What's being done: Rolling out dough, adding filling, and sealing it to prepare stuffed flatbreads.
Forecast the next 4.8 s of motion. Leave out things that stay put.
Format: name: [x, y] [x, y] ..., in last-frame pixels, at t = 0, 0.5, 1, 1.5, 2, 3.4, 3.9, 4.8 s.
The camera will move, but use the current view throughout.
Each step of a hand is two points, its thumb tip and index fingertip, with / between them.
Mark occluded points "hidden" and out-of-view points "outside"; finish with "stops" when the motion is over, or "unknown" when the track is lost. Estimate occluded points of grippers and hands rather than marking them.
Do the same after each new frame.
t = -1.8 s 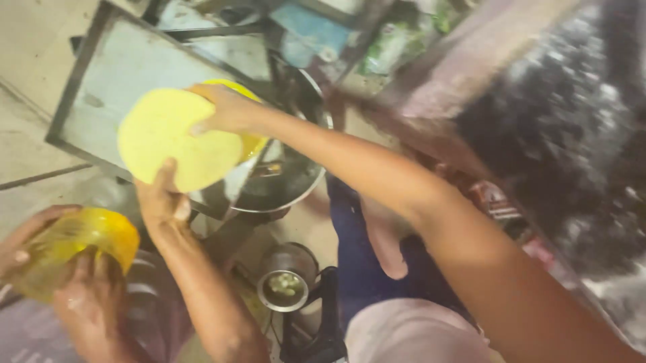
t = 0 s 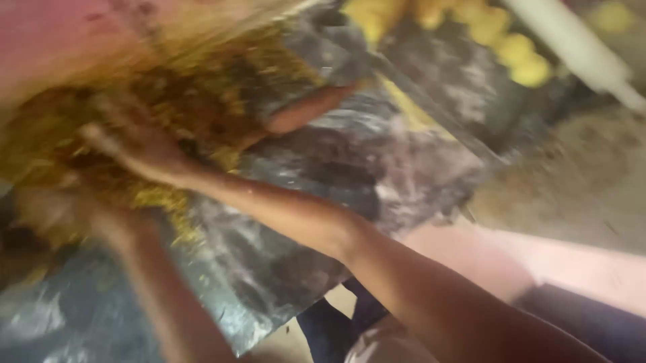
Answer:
brown wooden rolling pin: [308, 109] [308, 109] [287, 115] [161, 321] [176, 293] [287, 287] [298, 242] [266, 192]
yellow dough piece: hidden hidden hidden [333, 199] [242, 253] [254, 238] [269, 232] [281, 241]
heap of shredded vegetable filling: [131, 141] [181, 123] [97, 216] stops
left hand: [60, 212]/[53, 211] [245, 112]/[223, 88] [283, 147]/[264, 125] [167, 348]/[134, 360] [163, 353]/[134, 362] [257, 346]/[239, 331] [263, 299]/[242, 282] [222, 223]/[204, 214]
right hand: [98, 138]/[108, 104] [278, 99]/[267, 76] [432, 96]/[445, 74] [310, 184]/[325, 178] [236, 240]/[239, 224] [260, 234]/[258, 219] [302, 222]/[306, 212] [287, 170]/[287, 163]

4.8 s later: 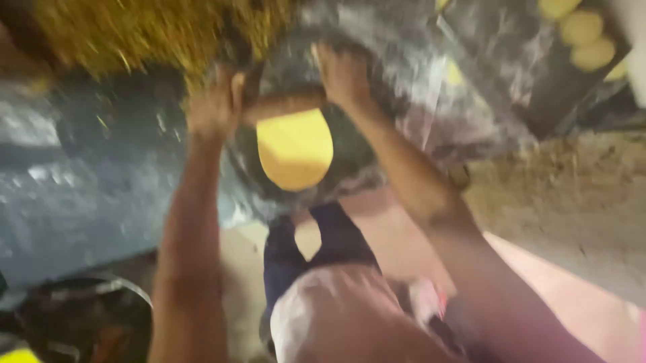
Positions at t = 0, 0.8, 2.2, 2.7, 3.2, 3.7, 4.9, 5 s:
brown wooden rolling pin: [285, 105] [300, 230] [297, 218] [299, 94] [312, 144] [318, 160] hidden hidden
yellow dough piece: [295, 147] [291, 138] [296, 126] [296, 118] [294, 106] [294, 113] [87, 184] [12, 224]
left hand: [243, 107]/[228, 92] [272, 240]/[265, 217] [275, 235]/[262, 207] [258, 73]/[235, 60] [293, 161]/[270, 149] [288, 165]/[269, 145] [74, 216]/[71, 198] [19, 252]/[13, 232]
right hand: [323, 74]/[325, 67] [313, 122]/[316, 113] [321, 102]/[322, 96] [334, 45]/[341, 51] [350, 115]/[354, 116] [358, 138]/[360, 133] [47, 153]/[46, 144] outside

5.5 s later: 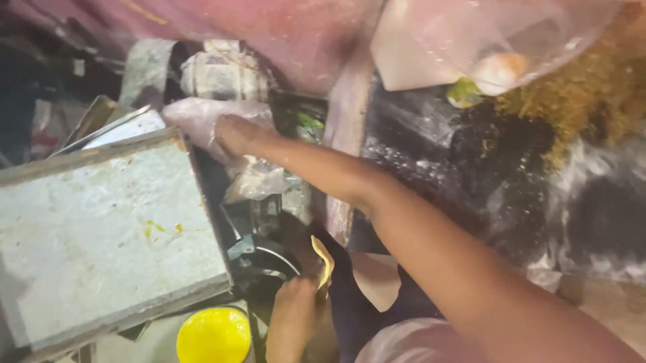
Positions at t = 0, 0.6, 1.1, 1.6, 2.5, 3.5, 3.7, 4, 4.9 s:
yellow dough piece: [322, 262] [490, 358] outside outside outside stops
heap of shredded vegetable filling: [591, 86] [591, 86] [591, 86] [591, 86] [613, 99] [604, 105] [611, 95] [635, 95] [616, 111]
left hand: [324, 292]/[322, 284] outside/[476, 348] outside [593, 349]/[618, 327] [617, 153]/[567, 116] [608, 85]/[577, 62] [640, 97]/[589, 74] outside outside
right hand: [220, 140]/[219, 140] [582, 311]/[571, 290] outside [643, 362]/outside outside outside outside outside [610, 172]/outside

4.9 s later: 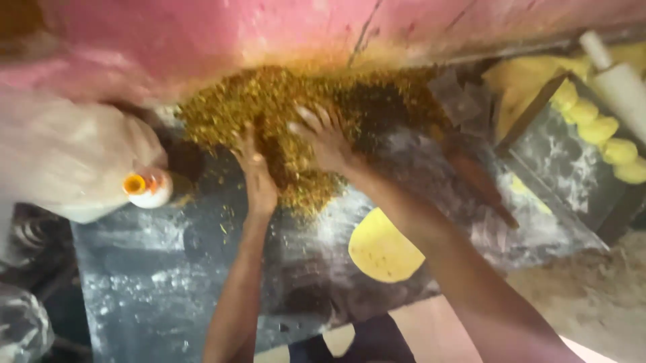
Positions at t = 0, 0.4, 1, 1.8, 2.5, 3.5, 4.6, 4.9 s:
yellow dough piece: [386, 246] [386, 246] [386, 246] [386, 246] [386, 246] [386, 246] [409, 230] [415, 228]
heap of shredded vegetable filling: [273, 126] [273, 123] [268, 134] [268, 134] [268, 134] [269, 111] [302, 133] [302, 133]
handful of vegetable filling: hidden hidden [341, 116] [401, 243] [415, 244] [402, 232] [411, 225] [416, 224]
left hand: [259, 158]/[251, 125] [281, 215]/[260, 189] [283, 216]/[256, 191] [369, 244]/[363, 214] [395, 228]/[396, 210] [329, 91]/[315, 67] [375, 216]/[363, 213] [374, 218]/[375, 216]
right hand: [302, 169]/[290, 123] [318, 122]/[313, 113] [348, 85]/[330, 79] [383, 247]/[386, 228] [404, 225]/[403, 212] [382, 55]/[360, 30] [433, 212]/[435, 204] [443, 214]/[440, 207]

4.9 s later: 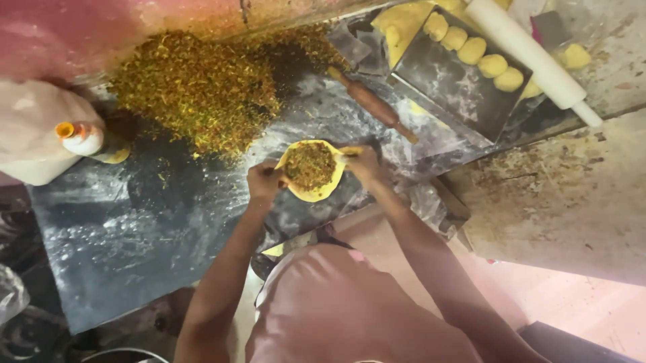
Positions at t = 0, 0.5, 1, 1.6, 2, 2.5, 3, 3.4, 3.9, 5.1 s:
yellow dough piece: [311, 170] [302, 179] [299, 186] [297, 180] [299, 177] [302, 176] [305, 185] [303, 186] [297, 186] [294, 191]
handful of vegetable filling: [310, 166] [300, 173] [298, 191] [295, 183] [293, 173] [298, 184] [302, 195] [295, 200] [293, 196] [306, 193]
left hand: [280, 169]/[282, 168] [277, 164]/[275, 162] [292, 172]/[293, 168] [290, 175]/[289, 168] [287, 176]/[287, 170] [290, 170]/[290, 163] [299, 165]/[297, 152] [295, 168]/[294, 154] [293, 163]/[293, 160] [280, 195]/[274, 174]
right hand: [338, 157]/[337, 152] [327, 167]/[328, 163] [301, 178]/[300, 170] [301, 165]/[286, 158] [284, 150]/[272, 148] [308, 155]/[295, 159] [316, 169]/[303, 166] [316, 167]/[307, 157] [312, 166]/[301, 164] [283, 179]/[272, 181]

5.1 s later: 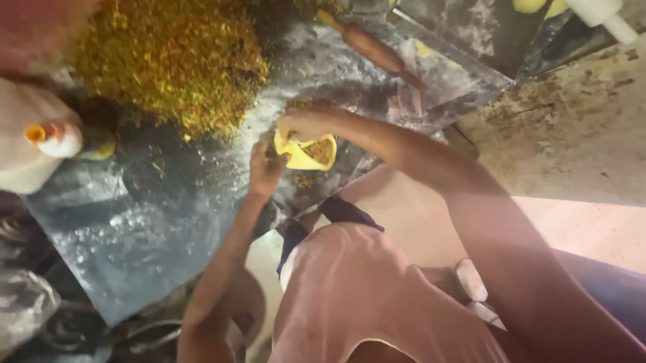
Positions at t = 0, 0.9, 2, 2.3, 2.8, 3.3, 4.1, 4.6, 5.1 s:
handful of vegetable filling: [319, 151] [321, 138] [314, 140] [312, 144] hidden hidden hidden hidden hidden
left hand: [290, 157]/[281, 134] [307, 153]/[298, 126] [300, 144]/[303, 132] [298, 144]/[302, 133] [295, 142]/[295, 120] [294, 155]/[291, 134] [260, 133]/[253, 115] [259, 133]/[243, 111] [283, 149]/[274, 120]
right hand: [291, 139]/[280, 143] [316, 125]/[307, 117] [329, 143]/[328, 133] [317, 154]/[318, 137] [309, 142]/[304, 134] [307, 144]/[303, 139] [299, 138]/[299, 134] [288, 137]/[290, 128] [302, 127]/[305, 123]

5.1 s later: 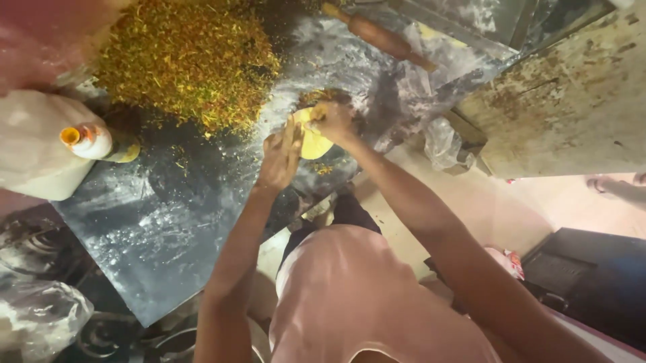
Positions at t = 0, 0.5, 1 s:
yellow dough piece: [312, 134] [259, 145] [213, 202]
left hand: [294, 139]/[283, 112] [233, 149]/[248, 131] [189, 213]/[205, 184]
right hand: [309, 118]/[312, 115] [282, 147]/[281, 126] [236, 38]/[251, 5]

